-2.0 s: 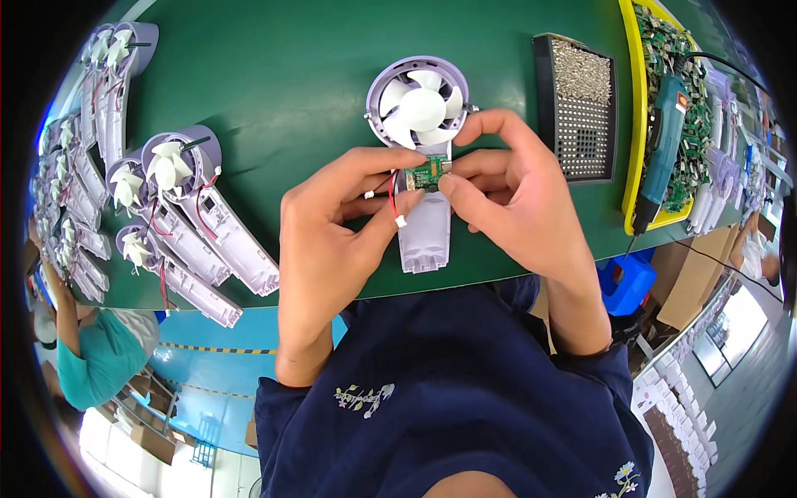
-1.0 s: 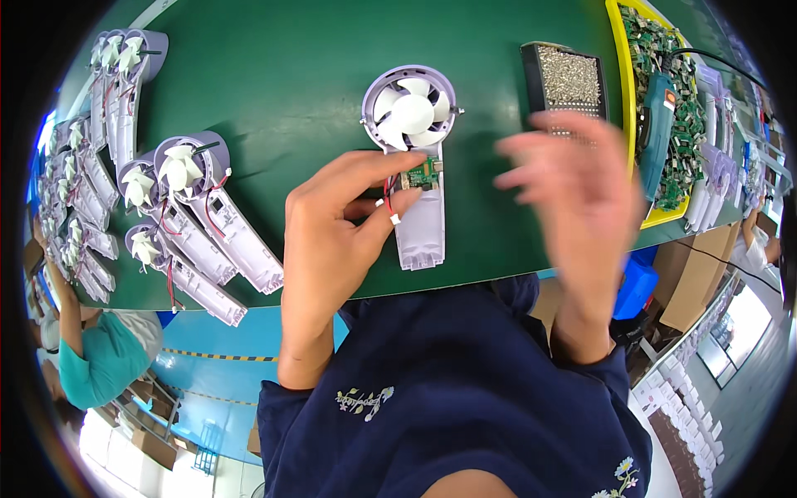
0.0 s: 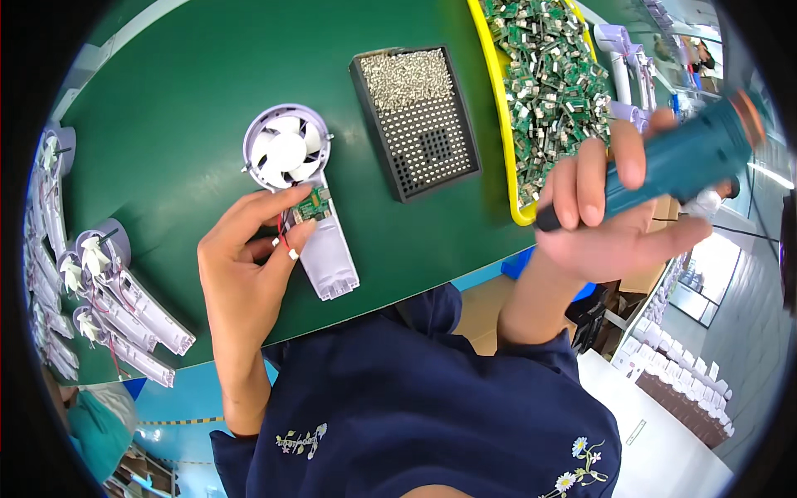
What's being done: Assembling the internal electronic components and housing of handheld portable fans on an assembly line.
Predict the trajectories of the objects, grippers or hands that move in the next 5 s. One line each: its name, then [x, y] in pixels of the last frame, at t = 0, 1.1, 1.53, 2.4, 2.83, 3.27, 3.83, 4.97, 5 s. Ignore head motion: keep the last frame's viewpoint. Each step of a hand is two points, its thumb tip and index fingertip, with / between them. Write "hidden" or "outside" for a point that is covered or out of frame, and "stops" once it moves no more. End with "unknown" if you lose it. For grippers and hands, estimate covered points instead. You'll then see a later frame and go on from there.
teal electric screwdriver: [666, 162] [575, 191] [580, 251] [413, 338] [473, 158] [455, 167] [477, 131] outside outside
lavender handheld fan housing: [305, 193] [338, 177] [344, 179] [353, 176] [340, 202] [352, 218] [379, 169] outside outside
small green circuit board: [310, 207] [345, 196] [351, 195] [357, 191] [346, 225] [360, 233] [384, 182] outside outside
left hand: [307, 228]/[304, 187] [338, 219]/[335, 177] [346, 215]/[346, 175] [351, 212]/[361, 170] [351, 244]/[346, 199] [355, 256]/[353, 213] [373, 206]/[380, 158] outside outside
right hand: [702, 251]/[668, 115] [659, 306]/[609, 152] [655, 374]/[652, 233] [561, 424]/[518, 287] [407, 234]/[415, 175] [386, 242]/[390, 196] [408, 193]/[416, 191] [505, 42]/[528, 24] [505, 42]/[529, 24]

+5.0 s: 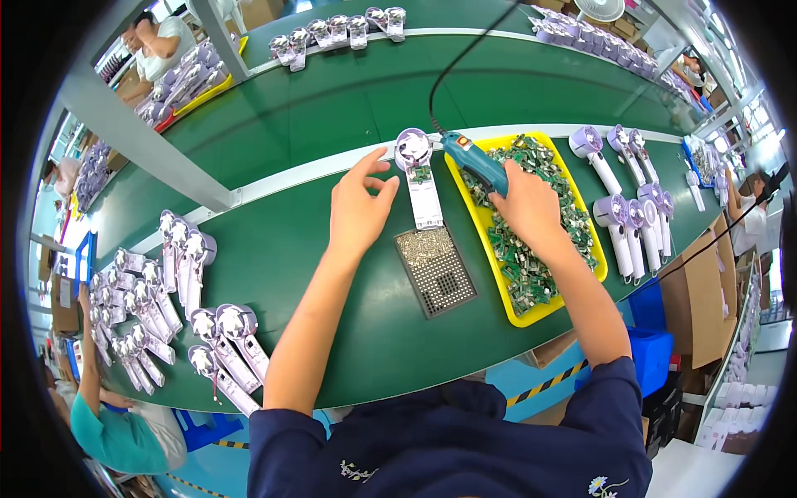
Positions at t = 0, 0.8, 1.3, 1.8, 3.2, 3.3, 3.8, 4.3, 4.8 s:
teal electric screwdriver: [478, 166] [499, 189] [433, 263] [430, 265] [453, 316] [454, 311] [443, 308] [436, 293] [431, 311]
lavender handheld fan housing: [248, 345] [248, 345] [248, 345] [248, 345] [248, 345] [248, 345] [248, 345] [267, 346] [361, 341]
small green circuit board: hidden [468, 242] [399, 320] [396, 329] [404, 361] [405, 359] [408, 350] [407, 339] [404, 344]
left hand: [398, 181]/[392, 154] [440, 314]/[417, 235] [394, 324]/[397, 301] [392, 332]/[395, 307] [392, 365]/[385, 347] [390, 364]/[384, 347] [260, 367]/[242, 335] [273, 347]/[274, 338] [363, 345]/[358, 337]
right hand: [496, 196]/[509, 175] [474, 244]/[486, 229] [409, 320]/[414, 295] [404, 328]/[413, 306] [408, 379]/[398, 341] [409, 378]/[399, 341] [410, 373]/[400, 336] [413, 354]/[400, 328] [408, 358]/[410, 334]

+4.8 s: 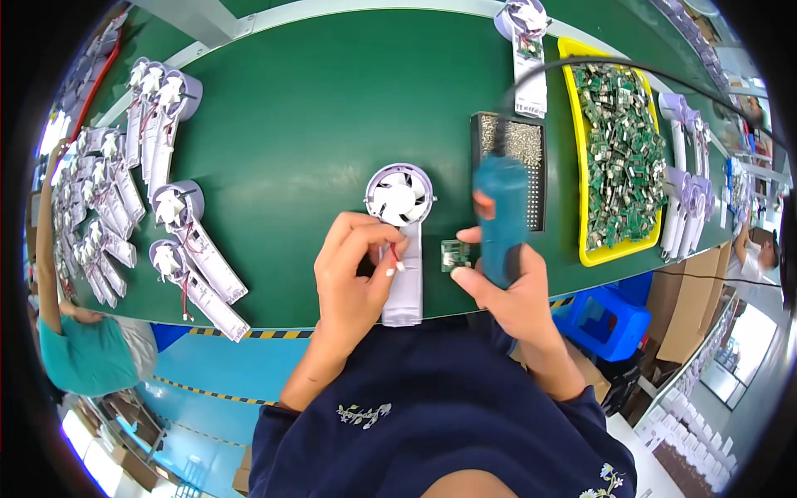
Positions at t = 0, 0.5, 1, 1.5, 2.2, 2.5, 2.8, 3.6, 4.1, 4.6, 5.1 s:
teal electric screwdriver: [501, 220] [438, 221] [461, 204] [459, 187] [442, 188] [516, 190] [672, 267] [628, 252] [619, 271] [607, 280] [589, 291]
lavender handheld fan housing: [400, 242] [409, 239] [412, 235] [412, 232] [411, 234] [412, 232] [414, 230] [442, 210] [444, 207] [437, 210] [439, 227]
small green circuit board: [456, 255] [420, 248] [418, 243] [416, 241] [414, 242] [416, 241] [417, 240] [446, 223] [448, 220] [441, 222] [443, 236]
left hand: [398, 245]/[396, 236] [394, 232]/[387, 222] [396, 234]/[389, 225] [396, 234]/[387, 224] [394, 250]/[400, 228] [408, 254]/[413, 226] [404, 254]/[413, 226] [427, 241]/[440, 210] [421, 239]/[443, 206] [416, 239]/[436, 208] [425, 253]/[438, 225]
right hand: [458, 275]/[464, 242] [426, 268]/[441, 231] [426, 257]/[445, 231] [420, 245]/[440, 225] [416, 241]/[431, 232] [492, 241]/[479, 221] [699, 338]/[676, 226] [656, 334]/[629, 214] [642, 345]/[617, 239] [629, 359]/[600, 243] [613, 366]/[578, 251]

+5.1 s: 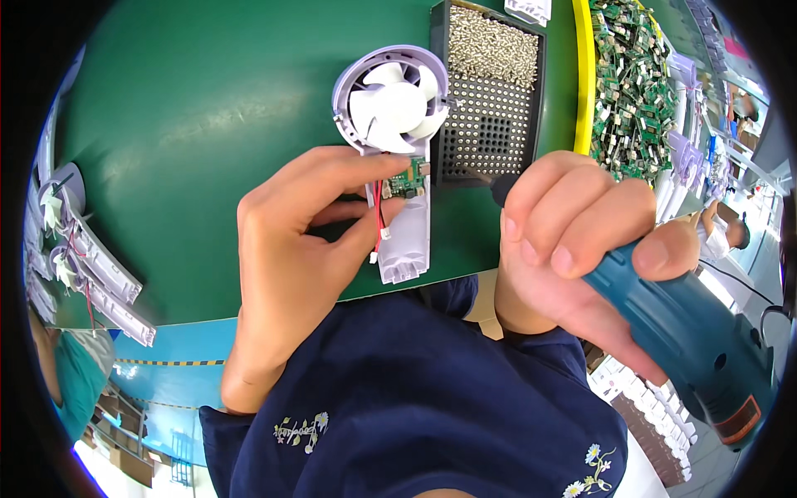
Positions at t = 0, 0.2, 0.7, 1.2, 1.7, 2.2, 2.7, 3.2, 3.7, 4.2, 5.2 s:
teal electric screwdriver: [654, 314] [659, 316] [642, 382] [636, 375] [640, 381] [613, 410] [594, 165] [531, 149] [527, 149] [479, 141] [572, 129]
lavender handheld fan housing: [397, 163] [406, 162] [411, 161] [416, 159] [420, 159] [419, 162] [429, 179] [428, 182] [431, 184] [397, 180] [413, 153]
small green circuit board: [403, 178] [414, 177] [419, 175] [424, 173] [429, 173] [427, 176] [434, 199] [435, 201] [438, 199] [406, 195] [416, 168]
left hand: [376, 203]/[396, 162] [392, 201]/[406, 158] [407, 195]/[416, 152] [413, 195]/[423, 153] [416, 195]/[423, 154] [409, 197]/[429, 152] [414, 221]/[425, 174] [411, 225]/[431, 183] [415, 218]/[430, 172] [382, 218]/[390, 172] [386, 191]/[394, 142]
right hand: [649, 404]/[678, 267] [648, 404]/[684, 268] [623, 466]/[675, 387] [628, 461]/[657, 366] [618, 470]/[663, 374] [577, 493]/[600, 383] [489, 224]/[509, 169] [454, 222]/[458, 182] [458, 221]/[462, 190] [430, 222]/[434, 193] [526, 199]/[530, 169]

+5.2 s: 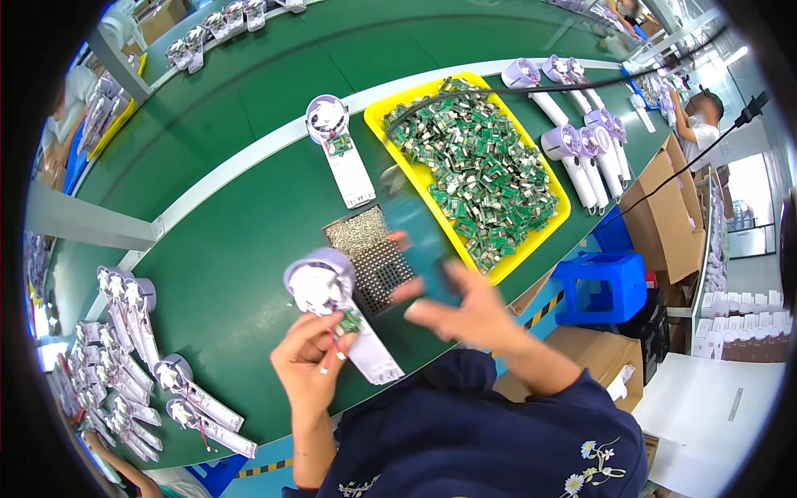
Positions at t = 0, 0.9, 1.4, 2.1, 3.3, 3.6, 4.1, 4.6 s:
teal electric screwdriver: [421, 247] [484, 156] [543, 227] [393, 276] [408, 271] [390, 298] [373, 292] [387, 297]
lavender handheld fan housing: [344, 316] [304, 160] stops
small green circuit board: [347, 322] [302, 155] stops
small green circuit board: hidden hidden [446, 283] [359, 357] [345, 354] [344, 354] [364, 369] [369, 368]
left hand: [347, 338]/[334, 315] [300, 164]/[297, 147] [415, 309]/[390, 243] [365, 376]/[356, 333] [358, 368]/[344, 333] [352, 361]/[330, 343] [356, 385]/[339, 366] [360, 382]/[343, 369]
right hand: [413, 306]/[414, 286] [507, 187]/[507, 159] [458, 286]/[480, 251] [373, 357]/[365, 318] [379, 349]/[380, 310] [358, 368]/[353, 319] [365, 358]/[360, 343] [384, 376]/[363, 345]

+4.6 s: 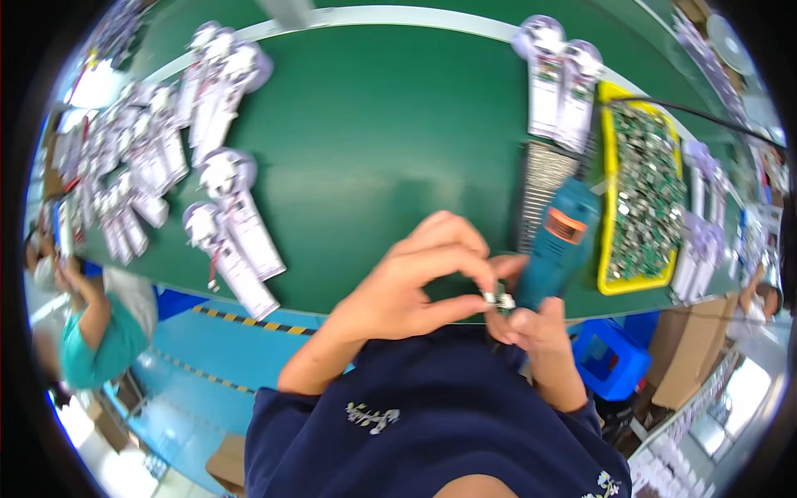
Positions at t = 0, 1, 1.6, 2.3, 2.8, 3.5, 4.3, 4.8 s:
teal electric screwdriver: [557, 245] [540, 234] [548, 235] [540, 248] [502, 262] [468, 228] [493, 203] [482, 208]
lavender handheld fan housing: [243, 214] [243, 214] [281, 205] [442, 248] [445, 249] [442, 252] [449, 240] [448, 244]
small green circuit board: [499, 299] [495, 287] [503, 280] [491, 277] [469, 287] [447, 259] stops
left hand: [485, 307]/[488, 286] [231, 241]/[225, 208] [260, 205]/[264, 190] [424, 260]/[435, 247] [424, 247]/[422, 238] [427, 244]/[422, 237] stops
right hand: [503, 314]/[493, 270] [500, 306]/[486, 267] [510, 295]/[492, 260] [487, 295]/[499, 260] [464, 302]/[482, 266] [456, 278]/[474, 242] [462, 253]/[475, 258] [460, 256]/[472, 260]

